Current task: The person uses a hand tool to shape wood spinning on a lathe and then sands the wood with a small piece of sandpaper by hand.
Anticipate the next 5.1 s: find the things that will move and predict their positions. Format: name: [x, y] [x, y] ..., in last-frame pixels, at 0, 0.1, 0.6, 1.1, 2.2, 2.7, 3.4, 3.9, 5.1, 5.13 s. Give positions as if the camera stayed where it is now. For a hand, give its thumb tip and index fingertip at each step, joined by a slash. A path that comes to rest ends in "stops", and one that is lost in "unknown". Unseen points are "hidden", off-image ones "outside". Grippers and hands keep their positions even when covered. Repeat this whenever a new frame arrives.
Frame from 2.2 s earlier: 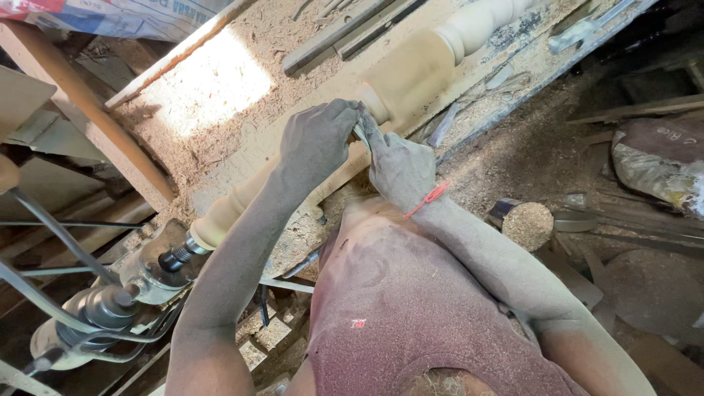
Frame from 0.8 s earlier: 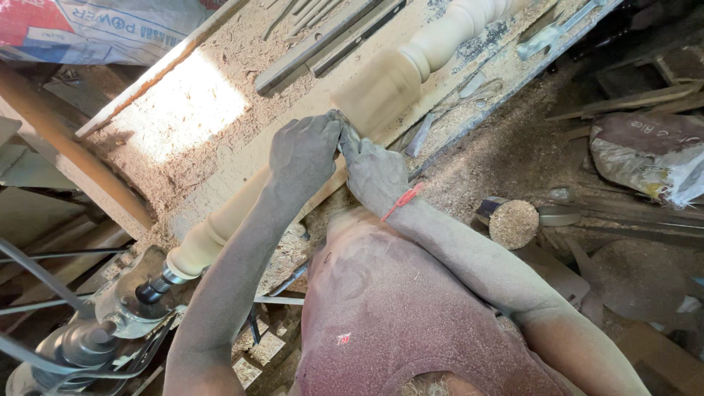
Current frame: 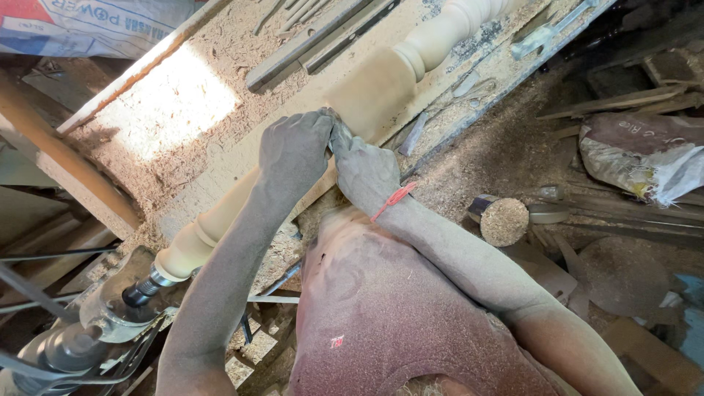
folded piece of sandpaper: [331, 133] [332, 134] [330, 135] [328, 136] [325, 133] [329, 132] [339, 163] [343, 142] [342, 148] [341, 148]
left hand: [324, 141]/[326, 126] [324, 141]/[327, 126] [321, 140]/[323, 125] [318, 136]/[322, 128] [322, 137]/[325, 126] [323, 136]/[328, 126] [333, 161]/[336, 148] [332, 145]/[340, 137] [331, 146]/[338, 131] [331, 147]/[338, 131]
right hand: [346, 160]/[345, 139] [346, 159]/[344, 138] [346, 156]/[342, 127] [347, 153]/[345, 133] [345, 150]/[345, 138] [348, 143]/[340, 114] [360, 177]/[344, 141] [361, 163]/[347, 126] stops

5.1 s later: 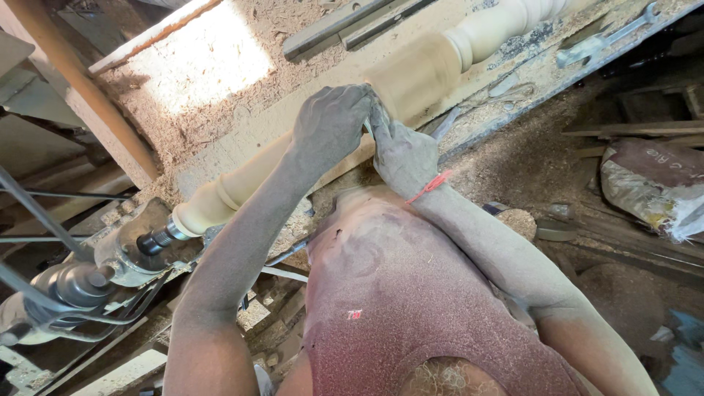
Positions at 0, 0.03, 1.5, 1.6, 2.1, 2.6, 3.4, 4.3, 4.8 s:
folded piece of sandpaper: [368, 121] [368, 121] [367, 120] [367, 121] [369, 159] [377, 176] [387, 112] [383, 111] [378, 115]
left hand: [359, 117]/[369, 102] [359, 117]/[369, 102] [354, 115]/[362, 106] [355, 115]/[361, 107] [358, 150]/[365, 137] [368, 175]/[365, 155] [376, 105]/[370, 92] [368, 97]/[371, 85] [365, 88]/[369, 89]
right hand: [383, 143]/[377, 101] [382, 143]/[377, 102] [383, 136]/[371, 103] [381, 135]/[370, 101] [381, 180]/[372, 137] [391, 193]/[379, 167] [388, 127]/[391, 116] [385, 128]/[391, 115] [384, 132]/[390, 121]

